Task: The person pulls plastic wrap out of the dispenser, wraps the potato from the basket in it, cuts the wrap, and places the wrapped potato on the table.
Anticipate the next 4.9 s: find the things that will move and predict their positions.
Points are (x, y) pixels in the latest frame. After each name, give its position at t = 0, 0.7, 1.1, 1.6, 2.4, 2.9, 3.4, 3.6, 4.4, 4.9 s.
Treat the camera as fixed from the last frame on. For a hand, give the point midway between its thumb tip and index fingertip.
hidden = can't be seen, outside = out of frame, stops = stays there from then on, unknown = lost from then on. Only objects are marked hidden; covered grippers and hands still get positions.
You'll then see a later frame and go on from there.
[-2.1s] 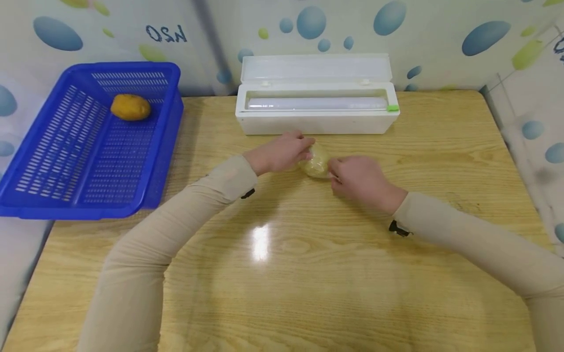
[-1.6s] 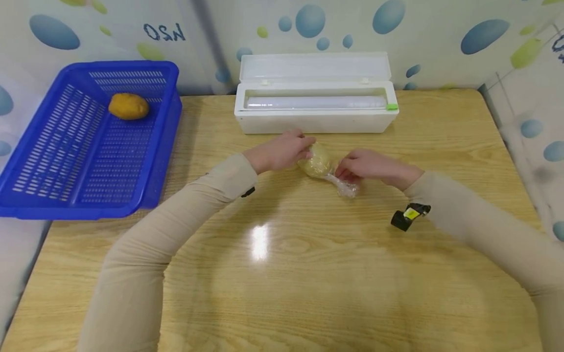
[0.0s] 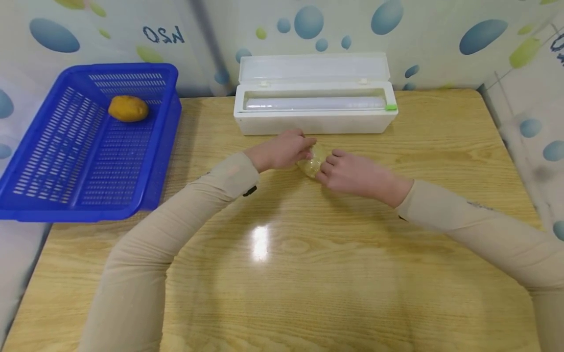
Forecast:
right hand: (325, 173) (313, 165) (313, 156) (320, 157) (314, 159) (317, 167) (311, 163) (311, 161) (326, 181) (313, 164)

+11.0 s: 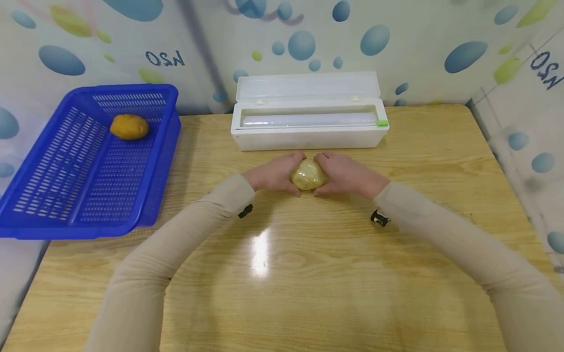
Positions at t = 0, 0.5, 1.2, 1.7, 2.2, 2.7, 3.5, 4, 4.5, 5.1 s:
plastic-wrapped potato: (308, 175) (345, 167) (422, 152) (410, 158) stops
left hand: (300, 178) (271, 176) (264, 170) (247, 129) (249, 128) (248, 126) (245, 109) (244, 107) stops
right hand: (311, 178) (349, 173) (420, 168) (400, 137) (364, 126) (362, 123) (359, 119) (357, 117) (353, 118) (330, 115)

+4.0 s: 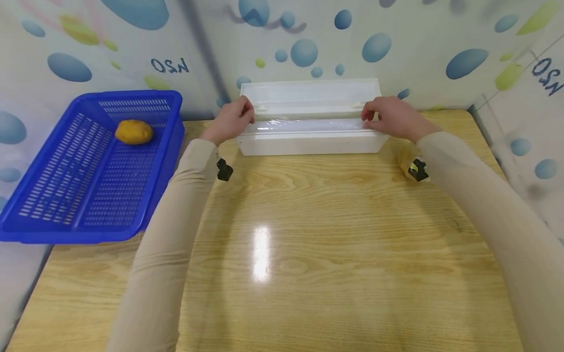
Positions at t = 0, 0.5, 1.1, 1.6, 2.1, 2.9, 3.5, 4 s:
clear plastic wrap sheet: (308, 125) (308, 124) (304, 123) (306, 121) (307, 118) (309, 109) (309, 102) (310, 97)
left hand: (247, 112) (247, 113) (246, 110) (245, 110) (246, 110) (240, 95) (238, 68) (234, 60)
right hand: (359, 123) (355, 123) (332, 121) (358, 121) (363, 110) (370, 92) (370, 76) (374, 65)

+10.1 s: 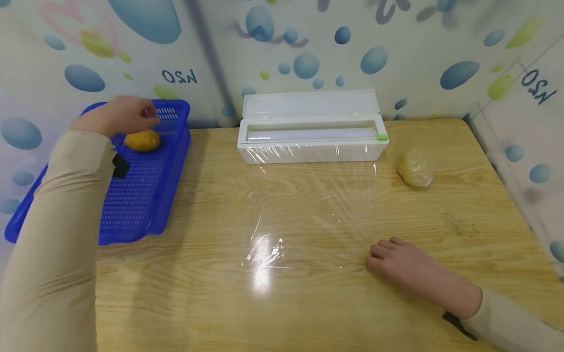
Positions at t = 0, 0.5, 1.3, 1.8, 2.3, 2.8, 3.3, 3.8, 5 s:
yellow-brown potato: (142, 141) (146, 140) (140, 143) (146, 111) (229, 134) (285, 183) (314, 221) (322, 220) (313, 216)
clear plastic wrap sheet: (311, 206) (311, 206) (312, 206) (312, 206) (311, 206) (313, 205) (328, 200) (330, 197) (314, 193)
left hand: (149, 120) (141, 130) (135, 143) (145, 112) (228, 136) (282, 185) (311, 224) (320, 224) (282, 251)
right hand: (373, 264) (372, 265) (369, 266) (369, 266) (369, 267) (368, 268) (368, 267) (367, 268) (375, 241)

